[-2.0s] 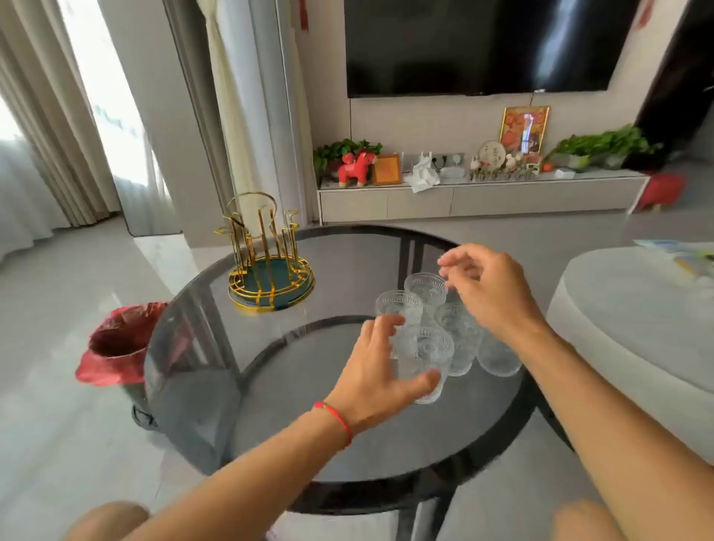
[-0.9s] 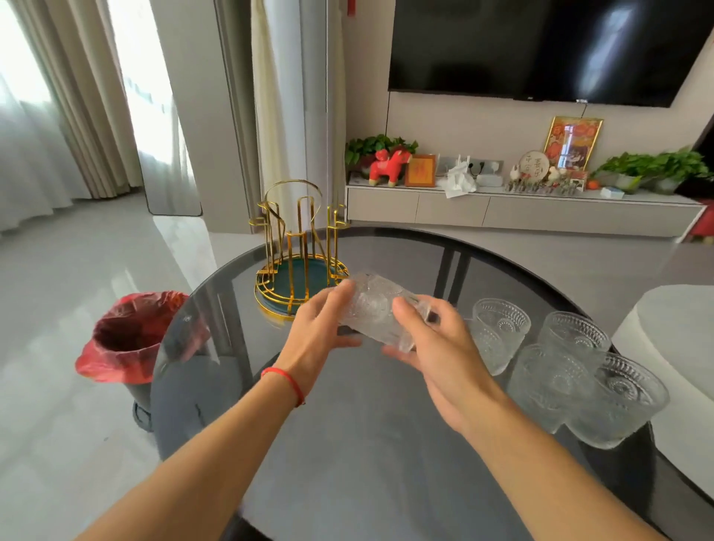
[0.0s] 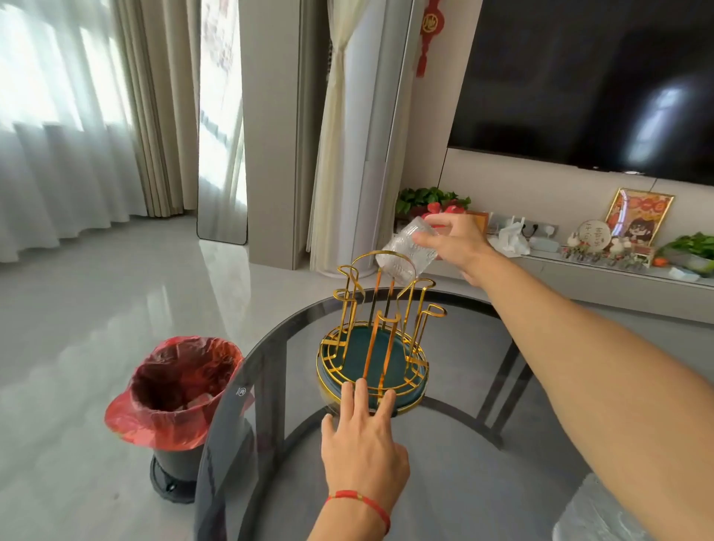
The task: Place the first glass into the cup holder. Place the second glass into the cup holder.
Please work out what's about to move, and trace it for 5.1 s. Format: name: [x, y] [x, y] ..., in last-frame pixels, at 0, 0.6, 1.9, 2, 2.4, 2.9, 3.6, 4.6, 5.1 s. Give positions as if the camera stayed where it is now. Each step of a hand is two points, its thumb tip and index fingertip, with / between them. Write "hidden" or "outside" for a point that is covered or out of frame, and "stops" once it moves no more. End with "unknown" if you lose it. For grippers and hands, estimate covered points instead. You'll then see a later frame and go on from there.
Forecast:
clear ribbed glass: [407, 249] [387, 288] stops
clear ribbed glass: hidden hidden outside outside [488, 496] [492, 380] [369, 225] [340, 296] [344, 289]
left hand: [395, 434]/[390, 378] [400, 432]/[391, 379] outside/[597, 484] outside/[583, 492] [526, 479]/[452, 437] [413, 416]/[398, 384] [381, 423]/[390, 403] [382, 428]/[389, 401] [385, 432]/[386, 390]
right hand: [411, 237]/[424, 220] [393, 295]/[381, 263] outside/[692, 518] outside/[684, 520] [572, 537]/[553, 499] [526, 370]/[526, 364] [374, 202]/[388, 191] [337, 265]/[335, 255] [474, 420]/[454, 381]

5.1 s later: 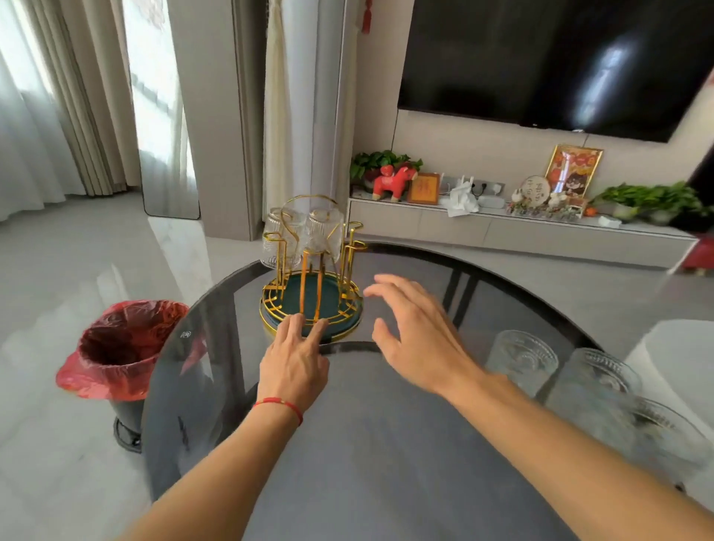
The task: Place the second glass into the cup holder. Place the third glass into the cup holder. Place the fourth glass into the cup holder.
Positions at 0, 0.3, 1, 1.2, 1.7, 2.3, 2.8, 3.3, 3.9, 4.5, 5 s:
clear ribbed glass: [519, 366] [519, 366] [519, 366] [521, 372] [414, 383] [420, 287] [374, 218] [351, 240] stops
left hand: [321, 353]/[320, 319] [402, 387]/[396, 339] [529, 393]/[508, 310] [532, 386]/[505, 312] [425, 368]/[385, 346] [348, 338]/[330, 305] [343, 352]/[330, 309] [345, 351]/[331, 309] [342, 351]/[330, 310] [395, 388]/[388, 341] [634, 481]/[549, 376]
right hand: [379, 322]/[365, 294] [501, 395]/[484, 368] [603, 390]/[587, 373] [597, 385]/[581, 368] [467, 398]/[449, 373] [434, 274]/[443, 268] [370, 197]/[392, 181] [336, 235]/[347, 211] [337, 227]/[339, 218] [460, 396]/[440, 360] [624, 398]/[600, 390]

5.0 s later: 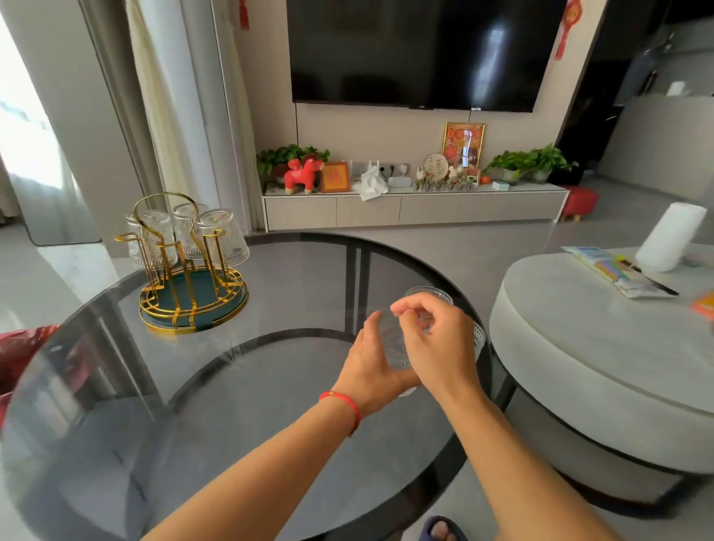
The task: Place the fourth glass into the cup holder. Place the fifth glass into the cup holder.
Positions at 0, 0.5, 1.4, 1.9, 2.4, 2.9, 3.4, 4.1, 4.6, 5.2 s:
clear ribbed glass: [398, 348] [310, 349] [190, 219] [123, 222] [134, 261] stops
clear ribbed glass: [474, 340] [474, 340] hidden hidden hidden hidden hidden [456, 344] [371, 368] [274, 324]
left hand: [430, 373]/[382, 312] [327, 342]/[297, 319] [211, 334]/[200, 299] [213, 338]/[194, 305] [212, 339]/[194, 305] [213, 342]/[194, 306] [253, 347]/[238, 309] [480, 370]/[433, 306] [396, 378]/[365, 334] [265, 309]/[245, 311]
right hand: [410, 312]/[393, 310] [373, 327]/[355, 325] [206, 207]/[228, 192] [103, 197]/[137, 173] [113, 242]/[140, 229] [144, 246]/[149, 222] [300, 331]/[291, 315] [483, 322]/[471, 327] [418, 343]/[399, 350] [291, 313]/[276, 325]

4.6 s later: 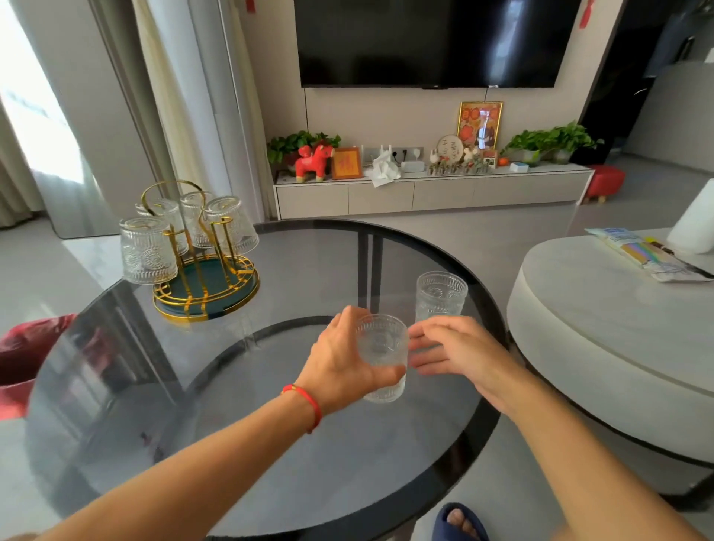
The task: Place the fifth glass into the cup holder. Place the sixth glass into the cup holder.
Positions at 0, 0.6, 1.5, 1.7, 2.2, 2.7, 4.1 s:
clear ribbed glass: [382, 356] [279, 311] [229, 226] [220, 236] [224, 246] stops
clear ribbed glass: [440, 302] [440, 302] [440, 302] [440, 302] [440, 302] [440, 302] [295, 312]
left hand: [407, 366]/[375, 322] [272, 297]/[254, 299] [239, 324]/[209, 294] [239, 324]/[209, 293] [240, 325]/[210, 293] [259, 330]/[237, 291] [282, 300]/[273, 290]
right hand: [430, 331]/[410, 337] [300, 301]/[285, 313] [222, 192]/[236, 193] [205, 207]/[227, 192] [204, 236]/[206, 218] [269, 279]/[268, 249] [301, 306]/[304, 302]

